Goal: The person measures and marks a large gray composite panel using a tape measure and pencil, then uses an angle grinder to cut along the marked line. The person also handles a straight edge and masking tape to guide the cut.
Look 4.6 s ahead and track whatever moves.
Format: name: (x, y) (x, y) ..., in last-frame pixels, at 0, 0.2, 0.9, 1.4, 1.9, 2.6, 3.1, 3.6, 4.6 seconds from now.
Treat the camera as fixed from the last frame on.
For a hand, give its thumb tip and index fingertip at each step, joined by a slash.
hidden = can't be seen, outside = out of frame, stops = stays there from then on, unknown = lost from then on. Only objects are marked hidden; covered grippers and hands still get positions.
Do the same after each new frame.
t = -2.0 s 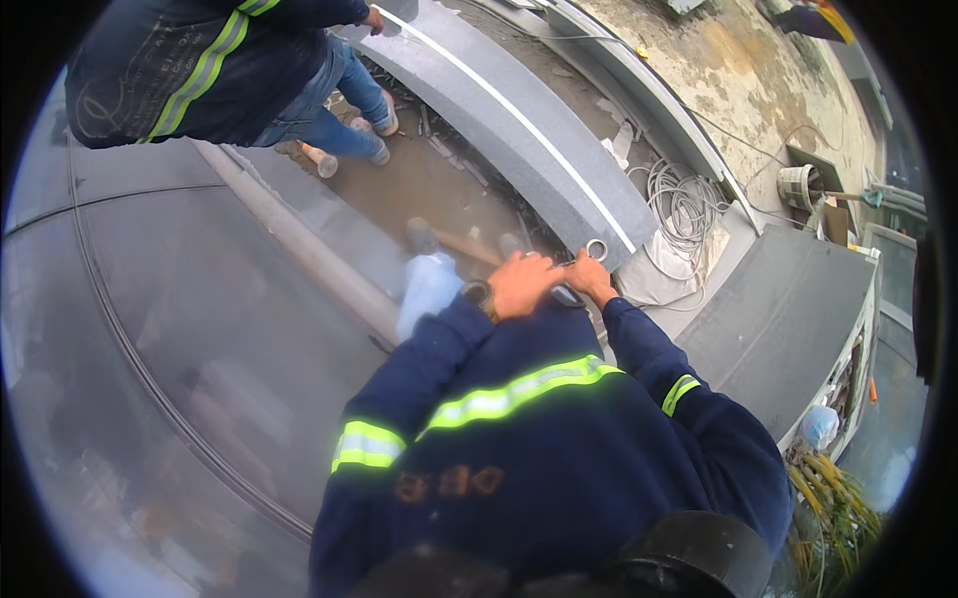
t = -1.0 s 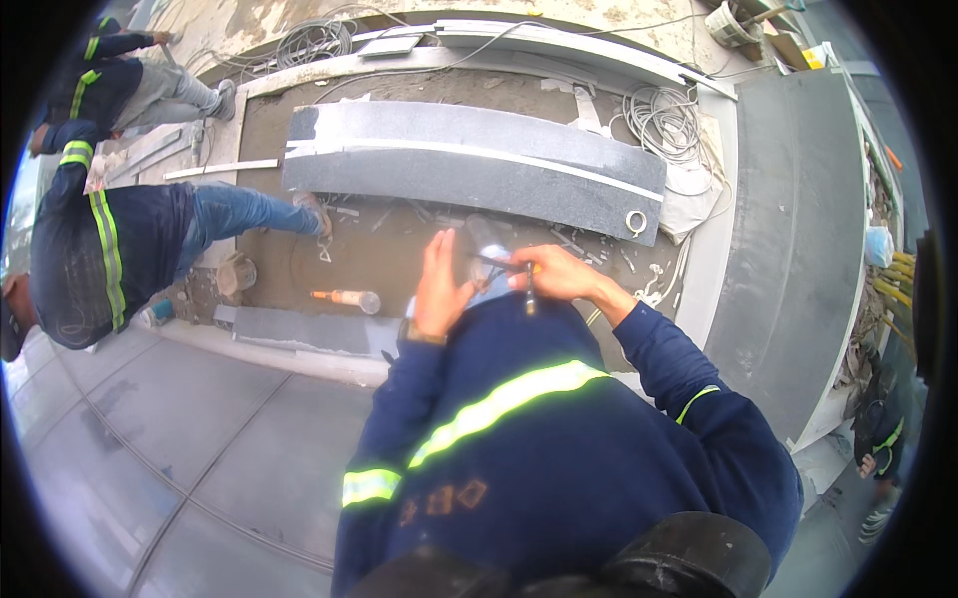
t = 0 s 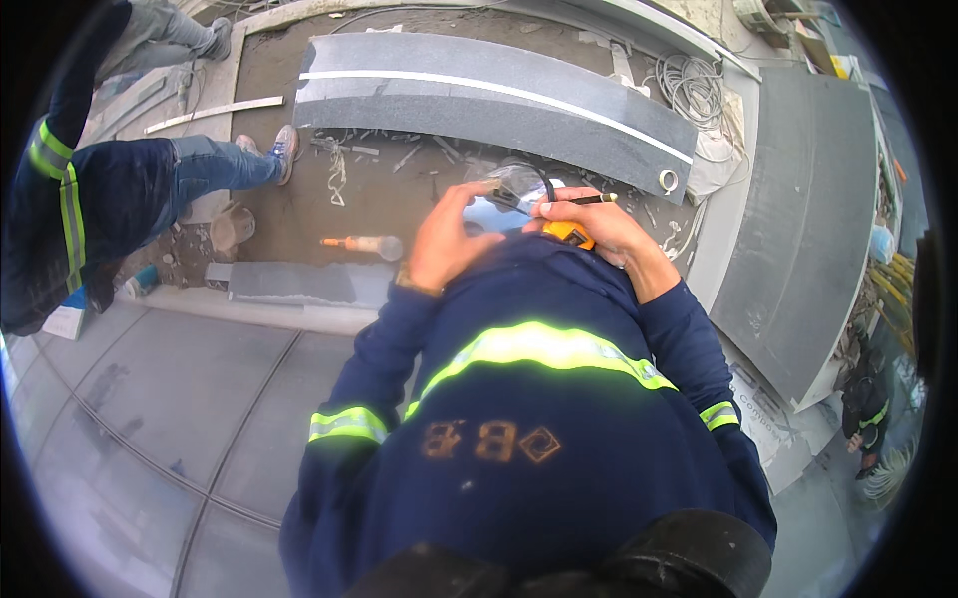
clear safety glasses with black frame: (518, 187) (496, 174) (625, 146) (733, 203) (790, 296) (860, 266) (861, 274) stops
black pencil: (587, 199) (565, 183) (594, 224) (710, 232) (765, 312) (846, 278) (826, 278) (809, 360) (751, 485)
yellow-orange tape measure: (567, 235) (552, 218) hidden hidden hidden hidden hidden hidden hidden
APEX aluminium composite sheet: (778, 419) (778, 419) (778, 419) (778, 419) (778, 419) (778, 419) (778, 419) (778, 419) (790, 469)
left hand: (494, 234)/(481, 193) (482, 258)/(468, 225) (578, 151)/(567, 128) (624, 153)/(603, 143) (636, 136)/(619, 126) (695, 185)/(679, 173) (738, 161)/(727, 148) (801, 283)/(790, 295) (778, 299)/(773, 294)
right hand: (546, 200)/(535, 209) (524, 192)/(520, 204) (596, 196)/(596, 182) (719, 216)/(713, 215) (776, 305)/(777, 306) (852, 274)/(852, 273) (832, 272)/(828, 273) (796, 295)/(801, 300) (762, 472)/(758, 484)

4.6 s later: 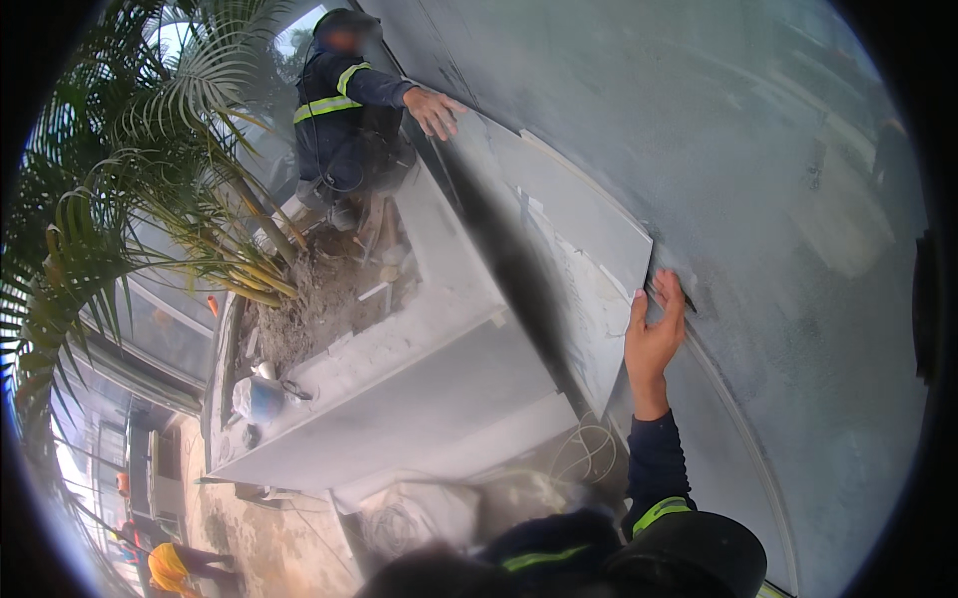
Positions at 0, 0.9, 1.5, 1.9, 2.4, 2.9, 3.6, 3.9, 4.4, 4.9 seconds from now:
black pencil: (684, 296) (672, 290) (489, 301) (614, 225) (605, 240) (560, 254) (551, 275) (568, 273) (575, 268) (569, 280)
yellow-orange tape measure: hidden hidden (500, 328) hidden hidden hidden (545, 290) hidden hidden hidden
APEX aluminium composite sheet: (561, 247) (555, 252) (563, 247) (531, 206) (529, 208) (518, 227) (508, 222) (483, 213) (455, 196) (439, 199)
small beige tile offcut: (591, 179) (591, 179) (591, 179) (591, 179) (591, 179) (591, 179) (517, 176) (512, 144) (506, 136) (475, 125)
left hand: (447, 541)/(452, 544) (447, 572)/(443, 570) (505, 295)/(510, 303) (600, 239)/(588, 242) (596, 259)/(581, 259) (569, 270)/(556, 270) (564, 282)/(547, 287) (573, 279)/(557, 283) (573, 278)/(560, 279) (565, 285)/(557, 285)
right hand: (640, 293)/(665, 270) (624, 281)/(648, 256) (618, 267)/(645, 248) (660, 237)/(667, 251) (617, 211)/(627, 211) (593, 227)/(593, 215) (561, 208)/(548, 175) (530, 124)/(514, 104) (524, 126)/(515, 106) (465, 95)/(464, 81)

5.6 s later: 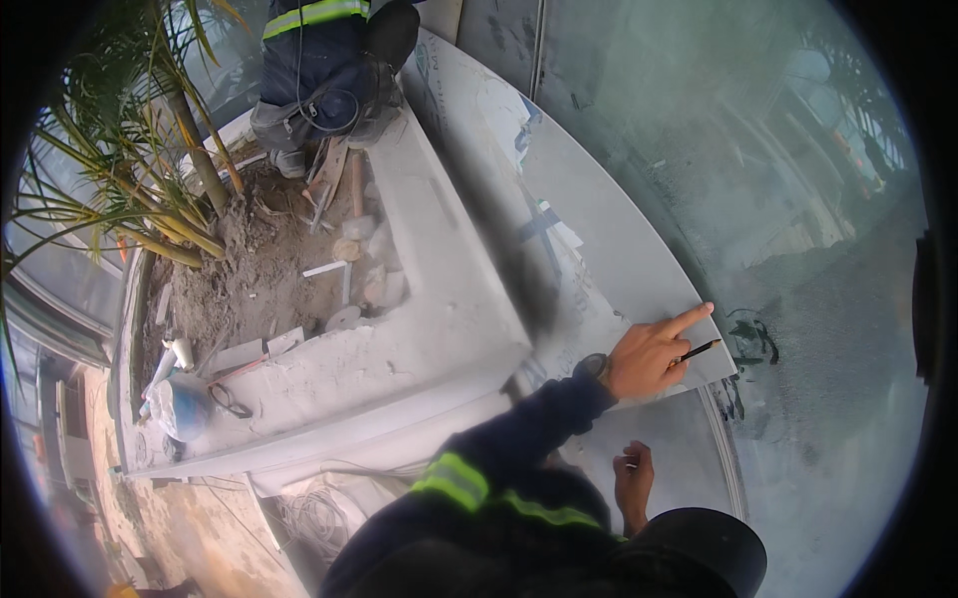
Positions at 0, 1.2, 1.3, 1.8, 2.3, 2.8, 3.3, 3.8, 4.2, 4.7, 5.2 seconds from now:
black pencil: (695, 351) outside outside (415, 594) outside outside outside outside outside outside outside
yellow-orange tape measure: hidden hidden hidden (459, 592) outside outside outside outside outside outside outside
APEX aluminium composite sheet: (576, 239) (639, 541) (639, 541) (639, 541) hidden hidden hidden hidden hidden hidden hidden
left hand: (677, 365)/(665, 362) outside/(453, 596) (443, 594)/(443, 589) (435, 594)/(442, 586) outside outside outside outside outside outside outside
right hand: (618, 459)/(630, 445) (568, 529)/(570, 521) (562, 530)/(569, 515) (500, 546)/(472, 546) outside outside outside outside outside outside outside

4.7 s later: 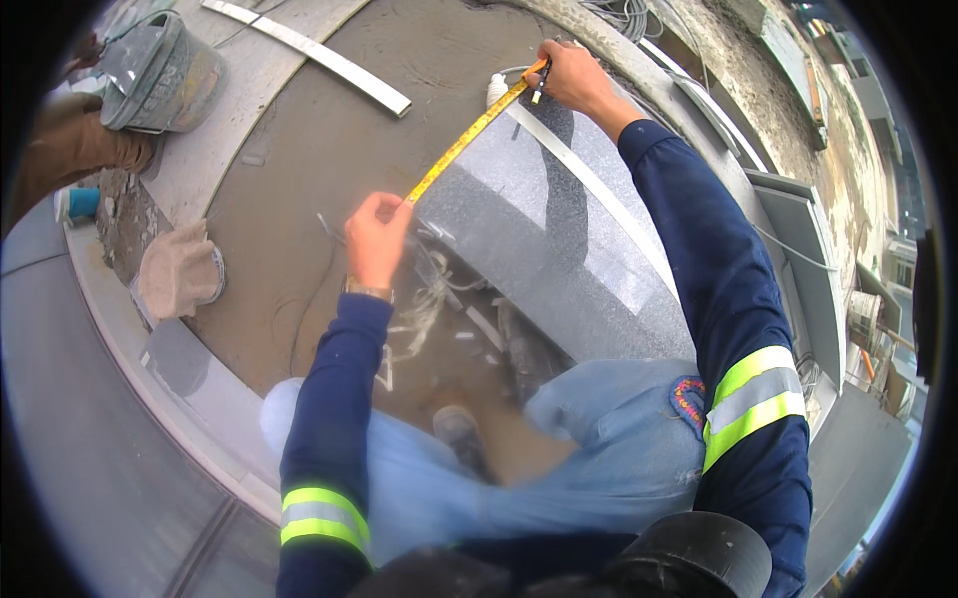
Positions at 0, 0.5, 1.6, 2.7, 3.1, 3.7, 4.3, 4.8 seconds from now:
black pencil: (542, 81) (546, 80) (579, 127) (579, 133) (583, 130) (590, 133) (590, 184) (515, 340)
yellow-orange tape measure: (536, 70) (542, 68) (561, 83) (563, 91) (567, 87) (567, 89) (568, 170) (487, 312)
left hand: (404, 207)/(397, 206) (497, 112)/(505, 100) (502, 118)/(496, 110) (508, 123)/(500, 117) (511, 119)/(503, 113) (513, 121)/(504, 115) (480, 204)/(472, 192) (401, 346)/(377, 278)
right hand: (529, 76)/(544, 56) (536, 78)/(548, 53) (532, 110)/(542, 117) (532, 115)/(540, 125) (536, 115)/(544, 121) (544, 112)/(553, 120) (563, 180)/(572, 154) (475, 343)/(485, 296)

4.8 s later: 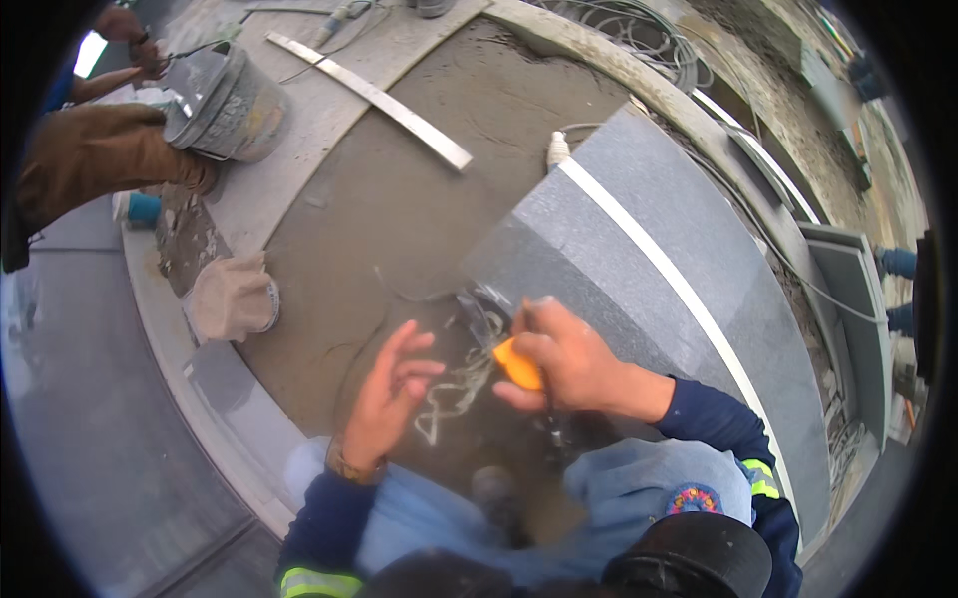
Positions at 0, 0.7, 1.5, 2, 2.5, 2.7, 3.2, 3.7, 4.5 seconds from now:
black pencil: (545, 392) (665, 337) (766, 504) (754, 466) (668, 367) (610, 304) (715, 403) (713, 432) outside
yellow-orange tape measure: (518, 363) (468, 356) outside outside outside outside outside outside outside
left hand: (432, 390)/(417, 325) (480, 371)/(472, 334) outside outside outside outside outside outside outside
right hand: (506, 393)/(517, 347) (659, 318)/(652, 314) (763, 493)/(784, 499) (753, 448)/(780, 456) (647, 354)/(690, 326) (587, 299)/(622, 259) (706, 391)/(734, 371) (710, 428)/(730, 401) outside

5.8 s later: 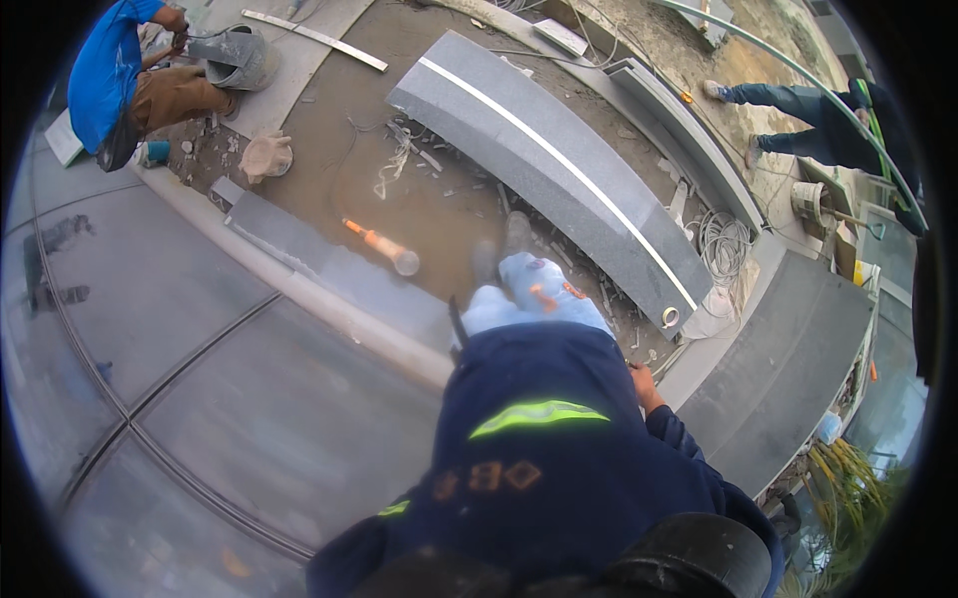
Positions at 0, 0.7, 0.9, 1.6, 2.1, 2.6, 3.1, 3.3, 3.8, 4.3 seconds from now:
black pencil: hidden hidden hidden hidden (612, 256) (474, 217) (491, 381) (453, 407) hidden hidden
left hand: (408, 323)/(409, 315) (427, 225)/(429, 221) (416, 211)/(420, 207) (352, 197)/(354, 194) (357, 195)/(354, 195) (455, 143)/(439, 149) (384, 133)/(376, 137) (369, 128)/(367, 129) (506, 254)/(500, 243) (571, 312)/(565, 308)
right hand: (622, 364)/(622, 367) (587, 228)/(589, 234) (544, 291)/(548, 299) (434, 361)/(435, 367) (609, 253)/(614, 261) (473, 217)/(478, 217) (489, 371)/(483, 383) (459, 397)/(446, 407) (599, 425)/(588, 418) (591, 455)/(580, 455)

